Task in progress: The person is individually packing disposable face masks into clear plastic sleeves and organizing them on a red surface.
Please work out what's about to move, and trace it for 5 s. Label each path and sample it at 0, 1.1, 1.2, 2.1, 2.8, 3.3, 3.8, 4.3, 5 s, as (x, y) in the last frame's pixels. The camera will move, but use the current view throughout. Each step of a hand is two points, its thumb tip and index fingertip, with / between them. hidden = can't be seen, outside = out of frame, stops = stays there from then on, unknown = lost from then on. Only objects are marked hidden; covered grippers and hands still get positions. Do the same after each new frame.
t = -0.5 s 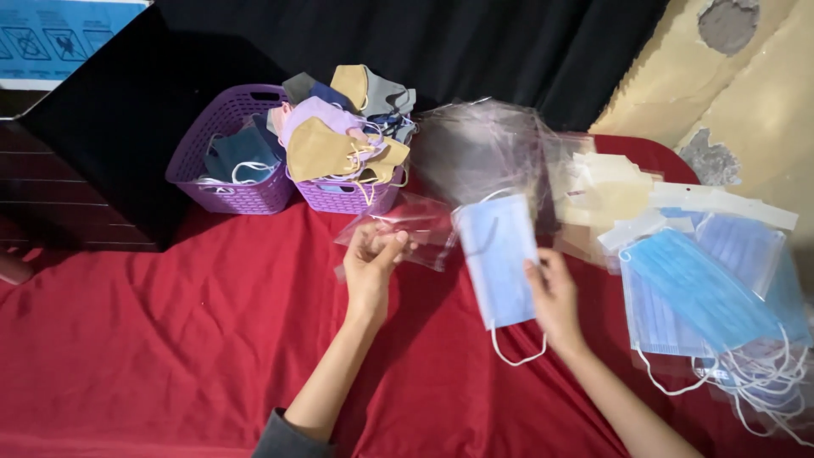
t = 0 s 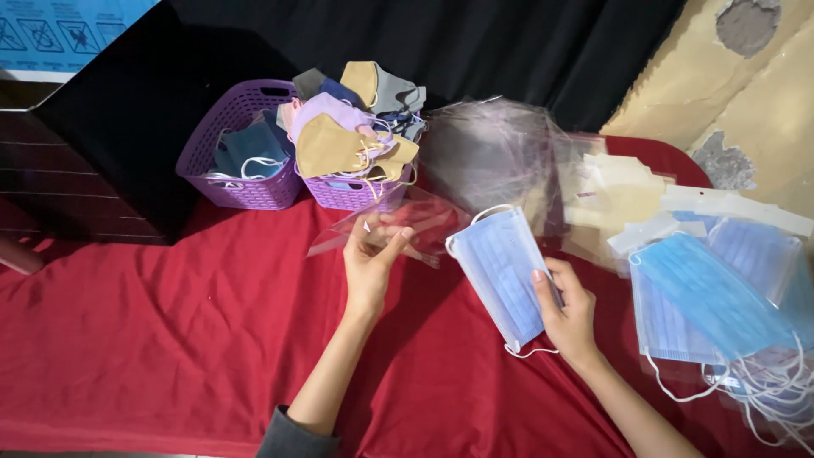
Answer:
light blue disposable face mask: (502, 277) (507, 299) (507, 299) (508, 294) (487, 272) (472, 258) (461, 263) (456, 269) (448, 265)
clear plastic sleeve with white header: (392, 230) (406, 244) (408, 243) (407, 246) (395, 236) (398, 241) (406, 252) (411, 255) (418, 254)
left hand: (414, 231)/(395, 216) (443, 261)/(436, 231) (442, 262)/(437, 232) (443, 257)/(440, 229) (429, 251)/(424, 223) (435, 251)/(426, 226) (463, 283)/(463, 271) (434, 258)/(434, 248) (461, 279)/(460, 265)
right hand: (539, 276)/(537, 268) (528, 280)/(521, 276) (529, 279)/(523, 275) (531, 277)/(526, 273) (532, 273)/(528, 270) (515, 289)/(519, 268) (509, 294)/(514, 298) (504, 298)/(506, 298) (512, 292)/(509, 294)

